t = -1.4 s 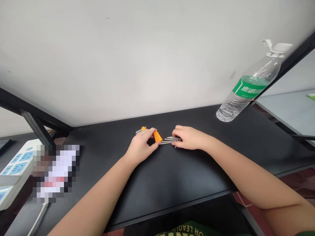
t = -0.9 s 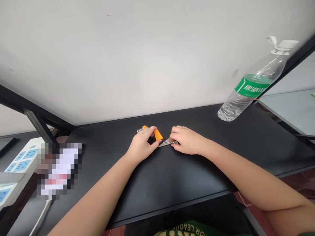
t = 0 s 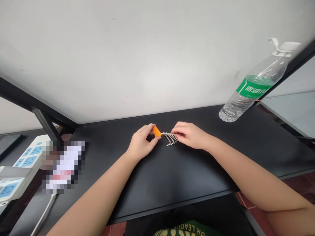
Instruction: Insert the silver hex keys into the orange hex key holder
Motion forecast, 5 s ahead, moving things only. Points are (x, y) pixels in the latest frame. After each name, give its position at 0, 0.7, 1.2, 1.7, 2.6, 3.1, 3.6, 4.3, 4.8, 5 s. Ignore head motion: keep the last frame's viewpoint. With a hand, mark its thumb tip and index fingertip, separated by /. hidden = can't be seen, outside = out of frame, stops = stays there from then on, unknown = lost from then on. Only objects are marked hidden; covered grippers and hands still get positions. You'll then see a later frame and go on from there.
orange hex key holder: (157, 132) (161, 136) (157, 133) (156, 133) (162, 139) (159, 136) (156, 136) (155, 137) (161, 140) (162, 141)
silver hex key: (167, 134) (166, 141) (162, 139) (161, 140) (167, 146) (164, 142) (161, 142) hidden hidden hidden
silver hex key: hidden hidden (167, 142) (165, 135) (166, 141) hidden hidden hidden hidden hidden
silver hex key: hidden hidden hidden hidden hidden hidden (169, 136) (163, 137) (164, 141) (166, 141)
left hand: (158, 136)/(157, 128) (161, 140)/(161, 133) (157, 139)/(159, 127) (156, 139)/(157, 127) (162, 143)/(162, 136) (159, 141)/(160, 130) (157, 142)/(157, 132) (157, 144)/(158, 133) (161, 143)/(164, 136) (164, 144)/(165, 133)
right hand: (176, 135)/(173, 138) (164, 137)/(167, 137) (172, 143)/(173, 145) (175, 137)/(173, 140) (169, 142)/(165, 140) (174, 138)/(176, 140) (176, 138)/(177, 140) (170, 136)/(167, 140) (168, 140)/(165, 146) (163, 141)/(166, 142)

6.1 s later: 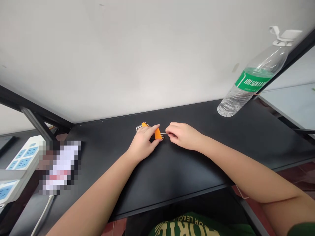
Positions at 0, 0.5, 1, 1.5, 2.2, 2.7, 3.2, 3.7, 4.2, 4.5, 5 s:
orange hex key holder: (158, 134) (159, 135) (160, 137) (160, 136) (160, 137) (160, 137) (160, 139) (162, 141) (162, 141) (162, 139) (161, 138)
silver hex key: hidden hidden hidden (175, 136) (166, 133) (165, 133) (165, 135) (165, 137) hidden hidden hidden
left hand: (160, 138)/(160, 126) (162, 139)/(162, 127) (162, 141)/(162, 129) (162, 141)/(162, 129) (163, 142)/(162, 130) (163, 142)/(161, 130) (162, 143)/(163, 132) (163, 146)/(163, 135) (164, 143)/(165, 133) (164, 143)/(164, 131) (163, 142)/(163, 131)
right hand: (172, 135)/(171, 137) (173, 133)/(171, 138) (171, 131)/(170, 130) (181, 137)/(181, 139) (172, 134)/(172, 138) (172, 133)/(171, 137) (173, 134)/(171, 138) (169, 138)/(165, 139) (164, 136)/(167, 138) (167, 130)/(169, 134) (181, 129)/(182, 133)

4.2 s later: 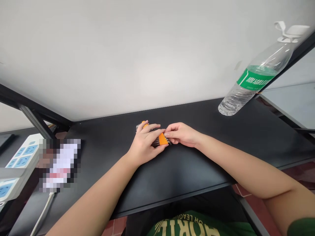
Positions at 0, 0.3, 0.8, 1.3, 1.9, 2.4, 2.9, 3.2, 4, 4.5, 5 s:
silver hex key: hidden hidden (175, 128) (174, 127) (166, 132) (166, 133) (166, 135) hidden hidden hidden hidden
right hand: (165, 134)/(167, 137) (168, 129)/(169, 133) (182, 128)/(182, 132) (180, 129)/(180, 131) (173, 132)/(172, 135) (175, 131)/(172, 136) (169, 135)/(167, 138) (168, 134)/(167, 136) (179, 133)/(178, 136) (177, 132)/(177, 135) (178, 133)/(175, 135)

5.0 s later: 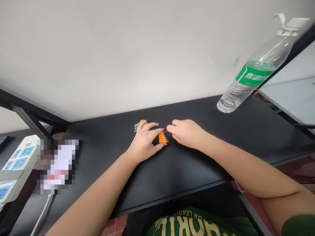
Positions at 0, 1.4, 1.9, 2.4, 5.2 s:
orange hex key holder: (162, 138) (163, 139) (162, 139) (164, 140) (148, 132)
left hand: (163, 142)/(164, 130) (163, 142)/(165, 132) (163, 141)/(165, 132) (164, 141)/(166, 133) (150, 134)/(149, 122)
right hand: (176, 131)/(174, 134) (177, 134)/(175, 136) (170, 135)/(171, 137) (164, 133)/(168, 133) unknown

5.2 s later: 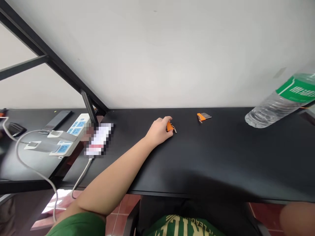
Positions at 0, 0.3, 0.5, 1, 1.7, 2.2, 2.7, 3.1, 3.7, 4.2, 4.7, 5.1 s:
orange hex key holder: (170, 127) (174, 126) (178, 127) (179, 126) (180, 126) (176, 126) (175, 124) (177, 125) (184, 130) (184, 129) (181, 128) (177, 126)
bunch of silver hex keys: (174, 129) (179, 129) (178, 129) (175, 130) (185, 126) (186, 125) (187, 128) (187, 132) hidden hidden (188, 133) (188, 133)
left hand: (172, 130)/(173, 118) (174, 130)/(177, 118) (178, 131)/(182, 121) (180, 130)/(181, 120) (179, 130)/(180, 122) (176, 130)/(178, 122) (176, 128)/(176, 120) (177, 129)/(178, 120) (183, 133)/(186, 125) (183, 131)/(186, 124) (181, 131)/(183, 123) (178, 129)/(179, 119)

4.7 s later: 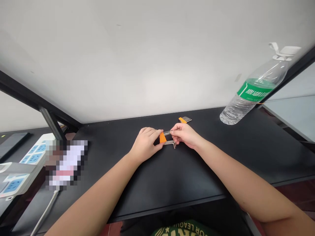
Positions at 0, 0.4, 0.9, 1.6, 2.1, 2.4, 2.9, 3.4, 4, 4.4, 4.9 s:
orange hex key holder: (162, 138) (159, 136) (158, 136) (159, 136) (159, 136) (160, 136) (160, 136) (160, 137) (158, 134) stops
left hand: (163, 141)/(164, 132) (159, 139)/(159, 129) (160, 139)/(160, 130) (160, 140)/(160, 130) (160, 140)/(160, 130) (161, 140)/(161, 130) (161, 140)/(161, 131) (161, 140)/(161, 130) (159, 139)/(158, 128) (157, 136)/(154, 125) (158, 137)/(156, 126)
right hand: (169, 133)/(173, 132) (173, 134)/(177, 135) (176, 133)/(177, 135) (178, 132)/(176, 135) (184, 135)/(183, 136) (180, 133)/(179, 137) (173, 138)/(173, 140) (174, 143)/(175, 143) (174, 141)/(175, 143) (176, 139)/(175, 141) (176, 134)/(174, 138)

